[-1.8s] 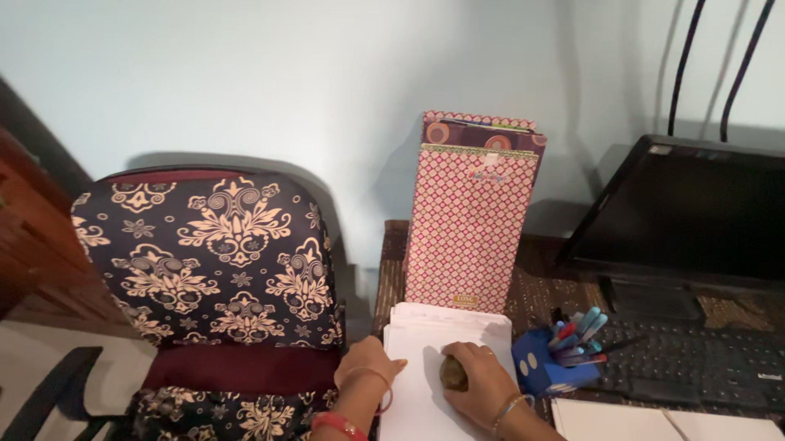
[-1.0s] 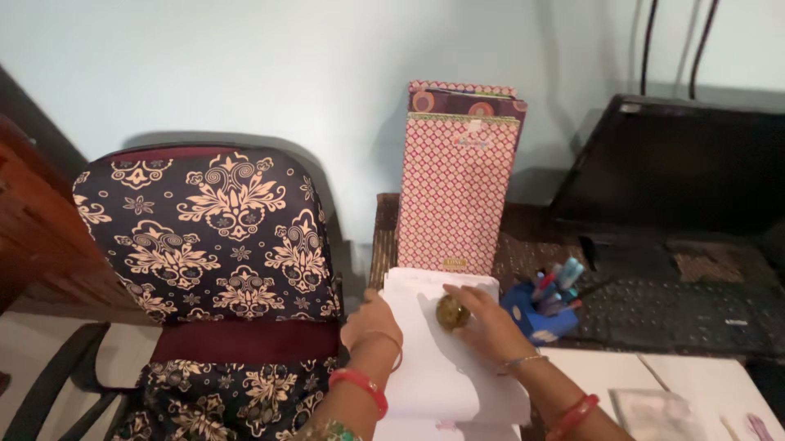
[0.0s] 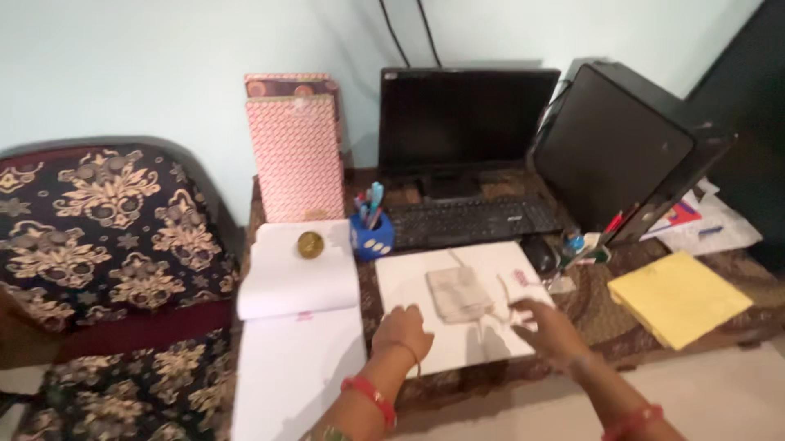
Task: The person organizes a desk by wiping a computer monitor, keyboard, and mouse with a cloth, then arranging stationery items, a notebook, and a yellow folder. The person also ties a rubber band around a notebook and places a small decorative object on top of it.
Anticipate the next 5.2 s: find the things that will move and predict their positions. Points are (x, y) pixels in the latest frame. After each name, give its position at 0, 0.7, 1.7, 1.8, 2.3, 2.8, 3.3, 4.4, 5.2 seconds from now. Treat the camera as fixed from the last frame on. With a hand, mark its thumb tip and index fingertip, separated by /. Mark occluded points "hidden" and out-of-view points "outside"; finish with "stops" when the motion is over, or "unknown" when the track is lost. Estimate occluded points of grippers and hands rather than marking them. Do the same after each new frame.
off-white wiping cloth: (459, 294) (448, 292) (507, 275) (507, 293) (481, 265) (501, 294) (523, 306) (444, 269) (450, 279)
blue dice pen holder with pens: (372, 235) (372, 235) (372, 235) (372, 235) (372, 235) (372, 235) (372, 235) (368, 228) (368, 219)
left hand: (429, 336)/(415, 320) (442, 349)/(407, 299) (442, 351)/(409, 302) (452, 357)/(415, 303) (448, 369)/(406, 302) (447, 370)/(403, 302) (425, 337)/(396, 311) (372, 244)/(344, 209) (380, 234)/(343, 205)
right hand: (513, 326)/(512, 307) (474, 325)/(461, 296) (524, 292)/(513, 270) (522, 309)/(513, 282) (482, 285)/(478, 262) (514, 321)/(492, 290) (534, 334)/(522, 302) (449, 293)/(440, 258) (447, 297)/(444, 267)

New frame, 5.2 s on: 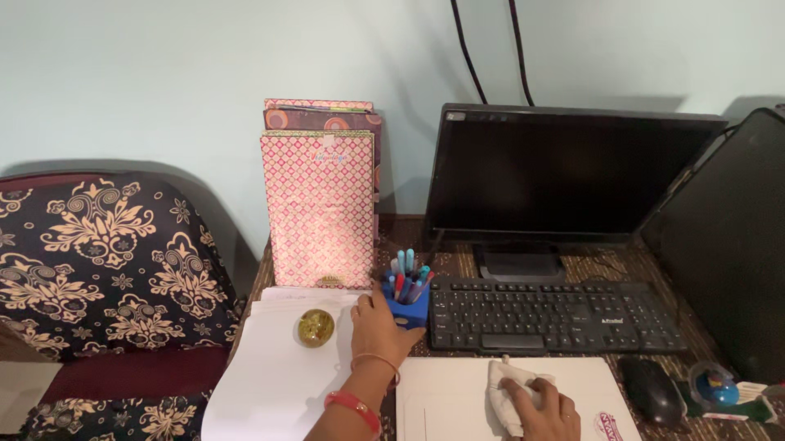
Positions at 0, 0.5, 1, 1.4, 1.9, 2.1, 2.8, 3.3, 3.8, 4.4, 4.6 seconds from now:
off-white wiping cloth: (512, 392) (511, 390) (511, 392) (514, 393) (524, 386) (537, 407) outside outside hidden hidden hidden
left hand: (421, 333)/(377, 283) (422, 323)/(380, 286) (421, 322)/(385, 287) (415, 322)/(379, 284) (461, 355)/(440, 333) (542, 391)/(533, 370) outside outside outside outside outside
right hand: (506, 425)/(506, 380) (517, 434)/(507, 379) (516, 438)/(505, 378) (516, 440)/(507, 378) (540, 416)/(519, 371) outside/(542, 398) outside outside outside outside/(737, 437) outside/(721, 438)

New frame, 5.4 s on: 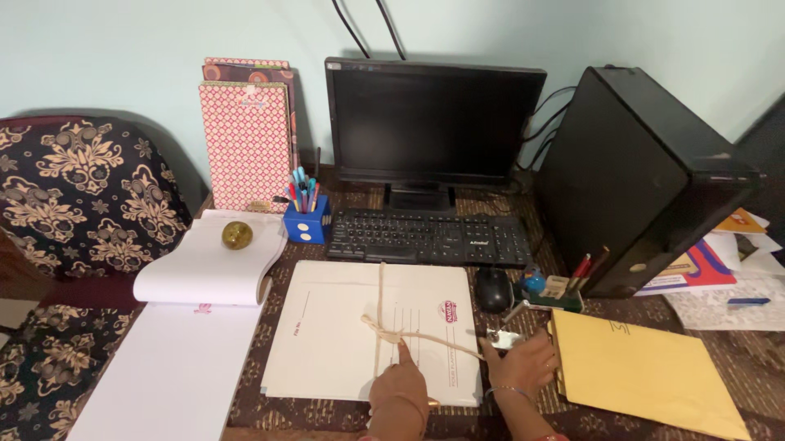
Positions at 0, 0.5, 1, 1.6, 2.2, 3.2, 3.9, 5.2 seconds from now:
off-white wiping cloth: hidden hidden (423, 413) (439, 354) (339, 409) (333, 413) hidden (361, 144)
yellow paper folder: (643, 371) (643, 374) (665, 326) (416, 209) (276, 327) (428, 286) (300, 221) (386, 227)
left hand: (417, 388)/(392, 341) (418, 390)/(393, 341) (473, 384)/(439, 367) (419, 269)/(444, 278) (303, 366)/(324, 367) (353, 347)/(359, 329) (193, 225)/(260, 230) (321, 241)/(331, 173)
right hand: (485, 343)/(545, 330) (550, 374)/(584, 362) (658, 322)/(666, 312) (554, 346)/(533, 305) (518, 352)/(521, 328) (483, 286)/(482, 269) (329, 246)/(366, 197) (364, 139)/(371, 101)

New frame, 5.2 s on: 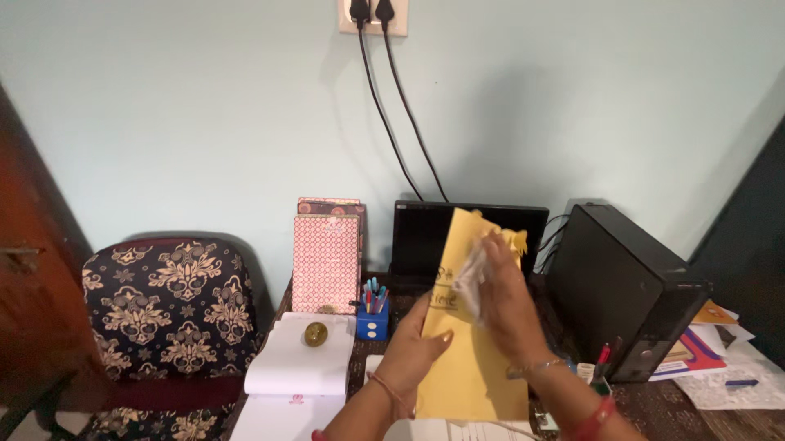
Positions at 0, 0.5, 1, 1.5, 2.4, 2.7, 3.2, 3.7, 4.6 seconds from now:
off-white wiping cloth: (473, 274) (500, 321) (552, 376) (558, 418) outside outside outside outside (602, 417)
yellow paper folder: (476, 325) (478, 304) (452, 316) (456, 334) (579, 418) outside outside (633, 436) (639, 434)
left hand: (450, 335)/(448, 290) (459, 322)/(454, 276) (446, 353)/(480, 326) (445, 364)/(476, 345) (518, 421)/(515, 391) outside/(540, 439) outside outside outside/(582, 438)
right hand: (479, 273)/(476, 249) (513, 310)/(502, 283) (542, 309)/(522, 324) (529, 362)/(520, 366) (654, 437)/(651, 433) outside outside outside (596, 432)/(582, 406)

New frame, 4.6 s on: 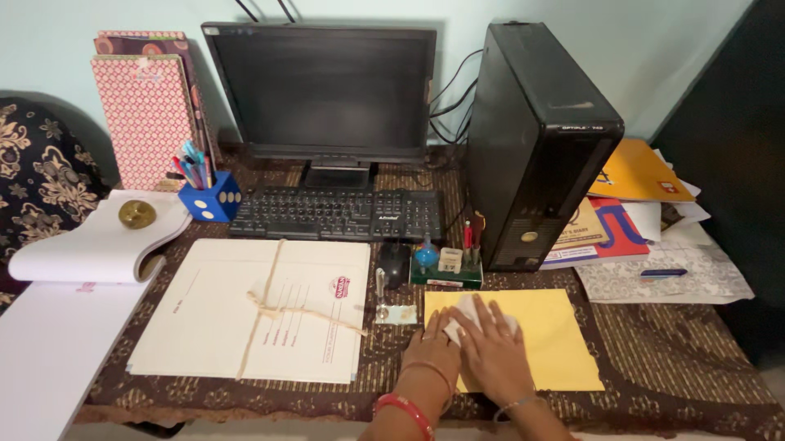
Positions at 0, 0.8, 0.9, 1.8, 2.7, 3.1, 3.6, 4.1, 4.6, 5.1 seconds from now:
off-white wiping cloth: (476, 318) (490, 344) (522, 338) (534, 323) (531, 326) (534, 323) (501, 308) (467, 331) (484, 359) (587, 362)
left hand: (442, 386)/(450, 340) (448, 390)/(450, 306) (449, 391)/(450, 307) (431, 291)/(420, 254) (431, 304)/(411, 242) (440, 335)/(436, 301) (447, 350)/(434, 310) (459, 380)/(437, 310) (456, 392)/(439, 310) (457, 374)/(458, 337)
right hand: (462, 335)/(455, 306) (475, 356)/(480, 320) (505, 353)/(511, 317) (507, 336)/(527, 305) (507, 333)/(526, 304) (507, 328)/(528, 301) (503, 324)/(489, 302) (468, 350)/(466, 321) (501, 383)/(479, 347) (601, 411)/(575, 360)

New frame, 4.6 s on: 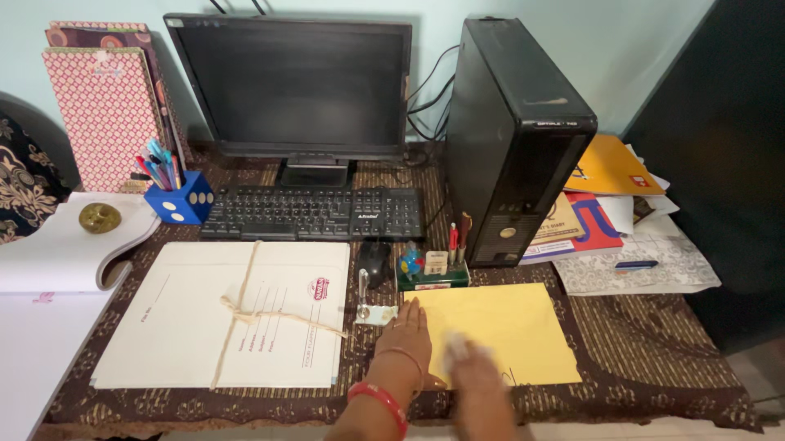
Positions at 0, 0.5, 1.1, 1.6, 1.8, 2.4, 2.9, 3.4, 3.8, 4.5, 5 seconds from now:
off-white wiping cloth: (464, 354) (564, 352) (595, 385) (645, 389) (637, 397) (578, 368) (535, 353) (413, 339) (266, 332) (281, 334) (285, 333)
yellow paper folder: (489, 334) (486, 333) (489, 333) (519, 316) (508, 351) (477, 363) (486, 341) (494, 339) stops
left hand: (437, 388)/(418, 306) (437, 370)/(437, 333) (434, 396)/(441, 356) (443, 332)/(453, 324) (439, 314)/(437, 306) (424, 367)/(382, 317) (416, 349)/(418, 335) (419, 343)/(415, 330) (287, 354)/(259, 326) (295, 363)/(268, 325) (295, 362)/(268, 324)
right hand: (481, 377)/(459, 341) (578, 400)/(552, 351) (593, 421)/(557, 374) (649, 414)/(639, 360) (640, 402)/(645, 356) (574, 400)/(551, 368) (542, 411)/(510, 366) (424, 378)/(432, 342) (387, 336)/(389, 309) (376, 327)/(382, 296) (401, 322)/(411, 294)

